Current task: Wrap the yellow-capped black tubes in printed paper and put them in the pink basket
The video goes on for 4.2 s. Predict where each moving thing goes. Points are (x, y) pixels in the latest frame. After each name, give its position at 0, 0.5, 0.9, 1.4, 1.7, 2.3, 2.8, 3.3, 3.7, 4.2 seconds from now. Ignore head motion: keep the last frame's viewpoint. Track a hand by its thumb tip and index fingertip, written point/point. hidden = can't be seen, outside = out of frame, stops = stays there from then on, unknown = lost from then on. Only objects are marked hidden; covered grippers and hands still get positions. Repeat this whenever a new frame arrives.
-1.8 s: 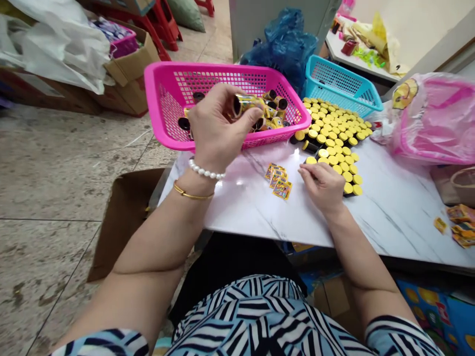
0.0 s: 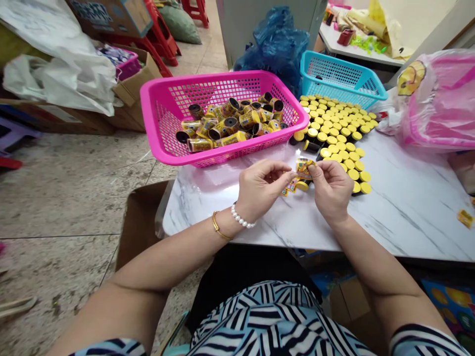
yellow-capped black tube: hidden hidden hidden hidden (310, 179) (307, 170) (305, 167) (313, 166) (307, 170) (300, 176)
printed yellow paper sleeve: (304, 168) (293, 167) (282, 168) (281, 166) (292, 170) (285, 166) (287, 164) (287, 167) (288, 166) (292, 170)
left hand: (296, 174)/(290, 173) (297, 171)/(287, 172) (287, 164)/(276, 169) (286, 163)/(276, 170) (295, 174)/(287, 178) (279, 164)/(280, 165) (281, 162)/(277, 164) (285, 164)/(282, 165) (286, 163)/(281, 165) (286, 164)/(285, 165)
right hand: (311, 166)/(311, 169) (302, 172)/(299, 172) (303, 183)/(297, 179) (297, 181)/(294, 184) (291, 174)/(294, 180) (303, 178)/(306, 161) (301, 178)/(310, 161) (311, 174)/(312, 161) (306, 170)/(310, 167) (297, 185)/(305, 173)

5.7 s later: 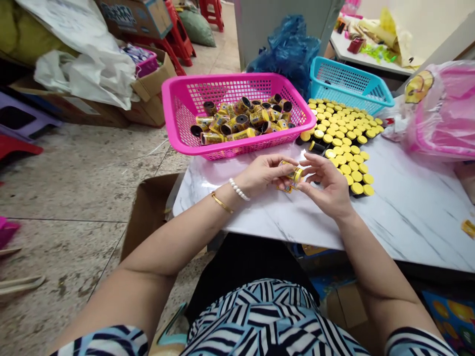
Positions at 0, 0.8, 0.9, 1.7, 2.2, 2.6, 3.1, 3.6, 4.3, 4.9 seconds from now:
yellow-capped black tube: (292, 173) (291, 176) (294, 176) (268, 158) (264, 181) (228, 106) hidden hidden hidden hidden
printed yellow paper sleeve: (289, 172) (291, 175) (294, 175) (273, 162) (249, 137) (226, 114) hidden hidden hidden hidden
yellow-capped black tube: hidden hidden hidden (332, 157) (321, 173) (319, 176) (309, 180) stops
printed yellow paper sleeve: hidden hidden hidden (294, 179) (294, 179) (294, 179) (296, 178) (304, 202) (304, 204) (289, 201)
left hand: (300, 169)/(298, 167) (297, 160)/(294, 170) (299, 164)/(295, 176) (279, 170)/(276, 149) (271, 192)/(274, 175) (247, 126)/(235, 94) (294, 177)/(291, 181) (289, 214)/(293, 208) (301, 207)/(294, 206) (290, 200)/(287, 203)
right hand: (295, 187)/(302, 157) (299, 185)/(298, 169) (301, 184)/(301, 173) (314, 178)/(311, 169) (322, 175)/(323, 167) (321, 179)/(319, 171) (314, 187)/(310, 178) (305, 204)/(302, 216) (303, 211)/(298, 211) (302, 201)/(303, 186)

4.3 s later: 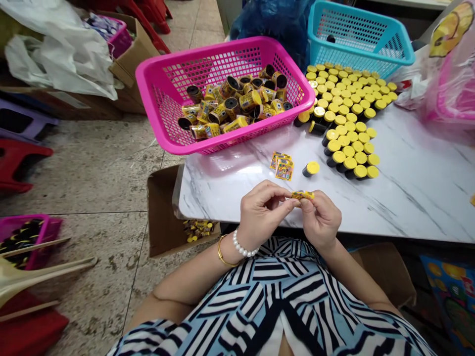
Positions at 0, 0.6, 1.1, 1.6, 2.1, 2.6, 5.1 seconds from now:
yellow-capped black tube: (311, 169) (311, 169) (311, 183) (311, 184) (298, 190) (296, 185) (244, 203)
printed yellow paper sleeve: (302, 196) (287, 193) (290, 180) (298, 180) (292, 189) (293, 185) hidden
left hand: (299, 200)/(292, 199) (288, 193)/(285, 194) (289, 179)/(282, 182) (295, 174)/(291, 182) (305, 194)/(301, 183) (307, 187)/(305, 182) (254, 208)/(253, 196)
right hand: (303, 201)/(296, 202) (301, 191)/(301, 175) (320, 187)/(320, 173) (306, 194)/(318, 178) (306, 199)/(307, 181) (304, 192)/(306, 180) unknown

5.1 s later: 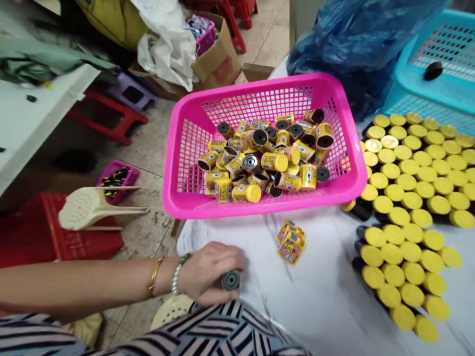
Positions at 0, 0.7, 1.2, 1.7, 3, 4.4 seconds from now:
yellow-capped black tube: (231, 281) (240, 276) (286, 154) hidden hidden hidden
printed yellow paper sleeve: hidden (236, 274) (284, 153) hidden hidden hidden
yellow-capped black tube: hidden hidden hidden hidden (372, 320) outside
printed yellow paper sleeve: (292, 247) (292, 247) (292, 247) (298, 249) (317, 303) (293, 268)
left hand: (238, 297)/(245, 273) (241, 283)/(241, 262) (276, 164)/(294, 147) (294, 270)/(299, 257) (289, 348)/(289, 341) (279, 298)/(276, 281)

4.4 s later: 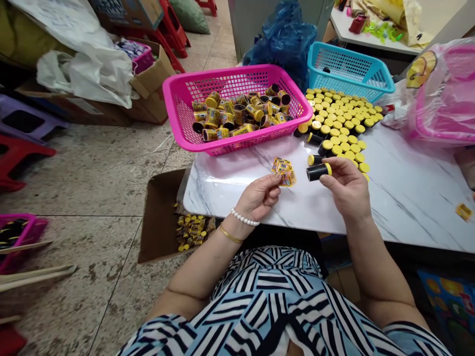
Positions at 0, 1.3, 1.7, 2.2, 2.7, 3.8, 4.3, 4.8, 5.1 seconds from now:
yellow-capped black tube: (318, 171) (294, 186) (303, 162) (296, 161) (295, 159) (295, 156) (301, 154) stops
printed yellow paper sleeve: (287, 178) (292, 186) (303, 164) (297, 164) (293, 163) (293, 158) (298, 157) (296, 160) (296, 161)
left hand: (285, 177)/(279, 178) (302, 191)/(301, 186) (308, 153)/(303, 163) (300, 154)/(300, 160) (300, 164)/(301, 158) (298, 157)/(295, 156) (294, 155)/(287, 161) (291, 155)/(284, 160) (295, 153)/(286, 159)
right hand: (318, 177)/(321, 162) (303, 198)/(303, 185) (307, 177)/(305, 157) (306, 165)/(307, 160) (301, 170)/(304, 159) (299, 170)/(306, 153) (302, 167)/(307, 156) stops

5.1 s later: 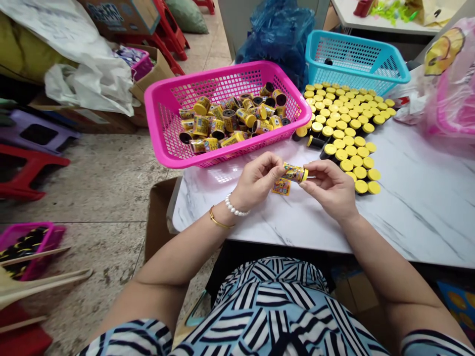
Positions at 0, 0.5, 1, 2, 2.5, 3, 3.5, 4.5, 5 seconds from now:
yellow-capped black tube: (296, 174) (296, 175) (291, 177) (291, 178) (288, 183) (289, 183) (290, 184) (290, 186) (261, 133)
printed yellow paper sleeve: (293, 173) (291, 174) (286, 175) (288, 176) (287, 182) (288, 182) (289, 182) (290, 184) (262, 135)
left hand: (290, 168)/(281, 172) (288, 166)/(278, 171) (296, 185)/(291, 171) (296, 172)/(292, 173) (294, 164)/(293, 178) (298, 164)/(292, 185) (301, 168)/(289, 187) (298, 165)/(292, 192) (276, 151)/(255, 143)
right hand: (301, 185)/(305, 170) (297, 188)/(303, 171) (302, 186)/(300, 171) (298, 185)/(297, 170) (297, 188)/(296, 183) (296, 187)/(296, 182) (297, 187)/(294, 185) (297, 188)/(295, 186) (319, 174)/(317, 172)

